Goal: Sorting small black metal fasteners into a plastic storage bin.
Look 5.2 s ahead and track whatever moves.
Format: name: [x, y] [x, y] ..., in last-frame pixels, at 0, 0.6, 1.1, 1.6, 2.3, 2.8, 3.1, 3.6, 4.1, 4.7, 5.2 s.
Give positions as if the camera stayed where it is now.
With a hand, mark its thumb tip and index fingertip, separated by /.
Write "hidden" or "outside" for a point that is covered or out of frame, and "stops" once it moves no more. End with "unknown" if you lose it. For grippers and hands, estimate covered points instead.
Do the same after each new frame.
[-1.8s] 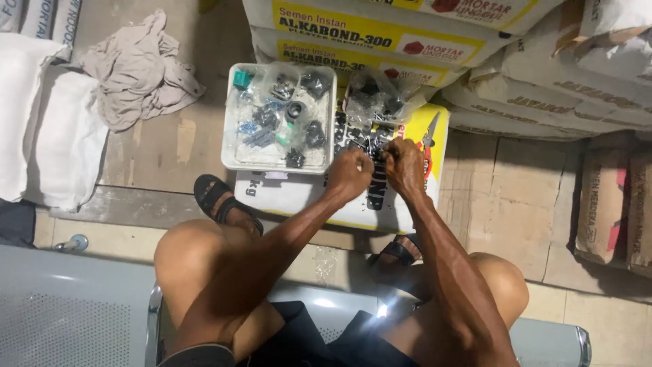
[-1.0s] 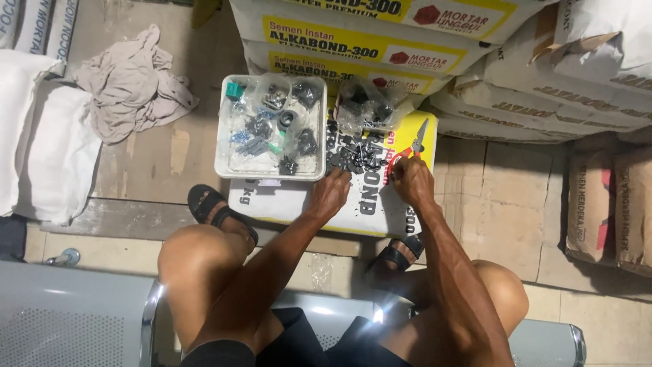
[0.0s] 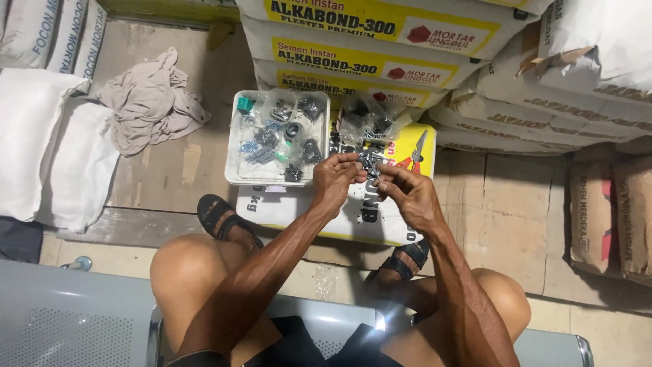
small black cable clip with nail: hidden hidden hidden hidden hidden [386, 178] [370, 183] [366, 180] [378, 175] hidden hidden
left hand: [358, 165]/[356, 158] [367, 173]/[370, 166] [366, 170]/[373, 164] [345, 201]/[345, 197] [344, 198]/[345, 191] [361, 188]/[365, 188] [360, 172]/[359, 169] [360, 168]/[361, 166] [368, 172]/[375, 169] [359, 206]/[352, 214] [356, 208]/[352, 215]
right hand: [381, 186]/[378, 167] [378, 181]/[371, 170] [378, 168]/[376, 162] [418, 167]/[413, 161] [397, 182]/[398, 182] [389, 176]/[384, 170] [380, 190]/[375, 180] [375, 185]/[370, 177] [382, 173]/[384, 153] [388, 171]/[387, 167] [366, 175]/[365, 172]

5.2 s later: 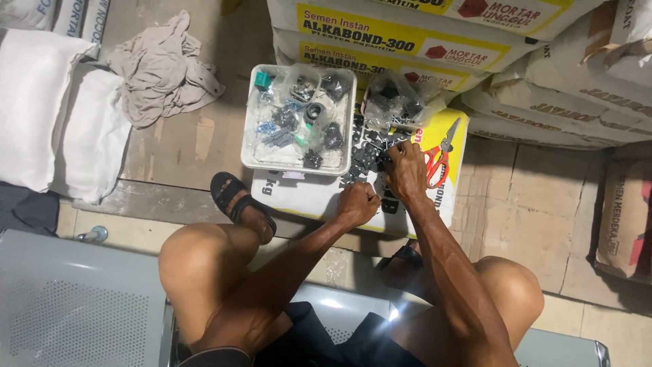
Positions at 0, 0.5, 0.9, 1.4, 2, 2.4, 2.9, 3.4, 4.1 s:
small black cable clip with nail: hidden [396, 178] [396, 177] [402, 184] [425, 180] hidden hidden hidden hidden
left hand: [377, 198]/[372, 204] [388, 180]/[390, 166] [390, 179]/[391, 183] [399, 182]/[399, 188] [420, 179]/[420, 178] [396, 185]/[394, 188] [372, 182]/[375, 185] [380, 182]/[383, 185] [407, 173]/[408, 159]
right hand: [390, 163]/[389, 160] [406, 183]/[399, 176] [404, 180]/[405, 177] [406, 186]/[405, 183] [428, 187]/[430, 177] [428, 205]/[427, 198] [420, 173]/[423, 169] [420, 173]/[419, 170] [413, 167]/[414, 160]

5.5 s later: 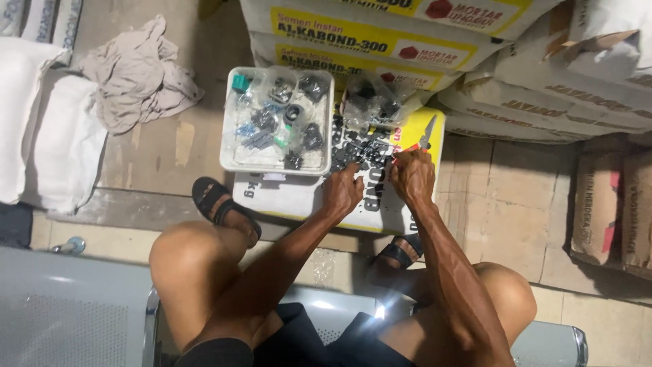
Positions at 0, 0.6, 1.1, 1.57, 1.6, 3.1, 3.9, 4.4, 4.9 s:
left hand: [360, 180]/[359, 172] [366, 177]/[377, 160] [372, 172]/[380, 171] [382, 170]/[385, 174] [381, 170]/[383, 174] [366, 186]/[367, 189] [376, 170]/[388, 150] [384, 174]/[381, 178] [387, 159]/[390, 164]
right hand: [397, 168]/[396, 158] [387, 180]/[387, 181] [389, 176]/[388, 170] [390, 177]/[390, 172] [389, 176]/[390, 172] [371, 170]/[374, 167] [393, 173]/[394, 167] [392, 174]/[389, 170] [393, 169]/[398, 160]

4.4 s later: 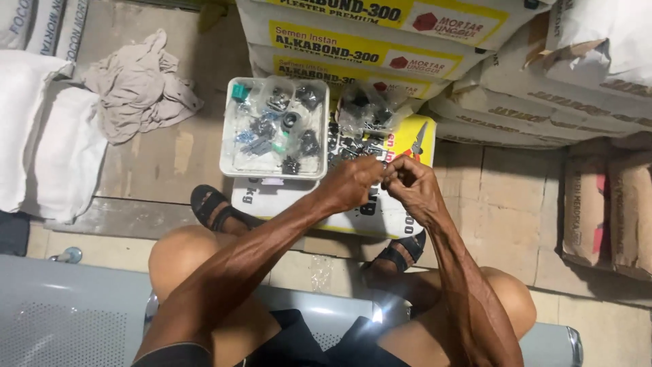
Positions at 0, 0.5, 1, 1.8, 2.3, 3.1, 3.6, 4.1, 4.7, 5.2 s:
small black cable clip with nail: hidden hidden hidden hidden [391, 166] [378, 173] [380, 172] hidden hidden hidden
left hand: [378, 177]/[375, 181] [381, 162]/[384, 167] [363, 176]/[365, 173] [359, 182]/[357, 183] [378, 166]/[385, 167] [369, 169]/[366, 181] [374, 173]/[373, 176] [367, 180]/[367, 172] [358, 185]/[355, 187] [373, 165]/[376, 163]
right hand: [386, 177]/[383, 173] [387, 172]/[392, 163] [407, 176]/[415, 173] [386, 166]/[383, 163] [396, 167]/[393, 160] [381, 179]/[380, 173] [378, 180]/[382, 176] [388, 199]/[393, 192] [373, 168]/[378, 163] [380, 171]/[381, 167]

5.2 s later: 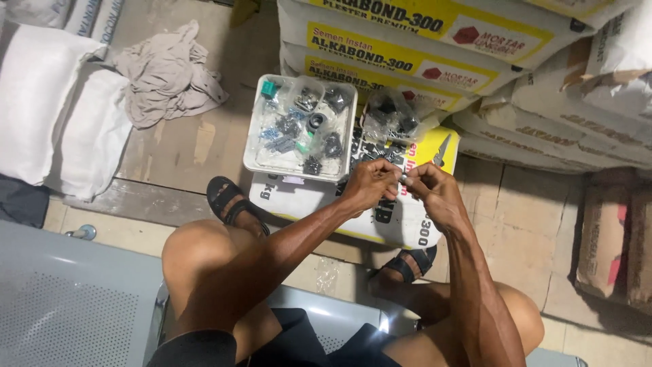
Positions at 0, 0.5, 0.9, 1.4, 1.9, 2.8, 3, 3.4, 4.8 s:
small black cable clip with nail: [403, 177] [408, 175] [411, 184] [414, 196] hidden hidden hidden hidden hidden
small black cable clip with nail: hidden hidden hidden hidden hidden [397, 180] [412, 185] [429, 189] [409, 184]
left hand: [398, 174]/[401, 172] [406, 172]/[403, 173] [404, 183]/[405, 187] [402, 192]/[401, 192] [375, 188]/[375, 189] [381, 188]/[384, 175] [399, 194]/[409, 183] [409, 190]/[412, 196] [401, 182]/[407, 180]
right hand: [405, 180]/[406, 176] [405, 179]/[409, 172] [408, 192]/[415, 194] [415, 209]/[418, 209] [402, 187]/[403, 185] [400, 187]/[402, 189] [417, 185]/[416, 187] [438, 189]/[434, 181] [408, 191]/[415, 187]

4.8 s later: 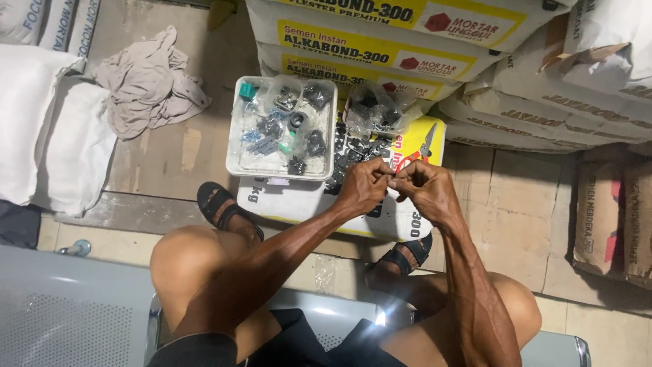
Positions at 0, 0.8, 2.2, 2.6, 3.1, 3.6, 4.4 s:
small black cable clip with nail: hidden hidden [405, 160] [392, 172] [397, 177] [394, 168] hidden
left hand: [386, 175]/[391, 173] [359, 186]/[362, 187] [381, 162]/[384, 167] [379, 165]/[383, 174] [383, 168]/[383, 176] [384, 159]/[380, 148] [370, 184]/[370, 185]
right hand: [390, 184]/[397, 180] [387, 174]/[389, 173] [408, 169]/[412, 159] [394, 179]/[397, 169] [399, 178]/[403, 172] [396, 176]/[399, 162] [399, 187]/[401, 180]

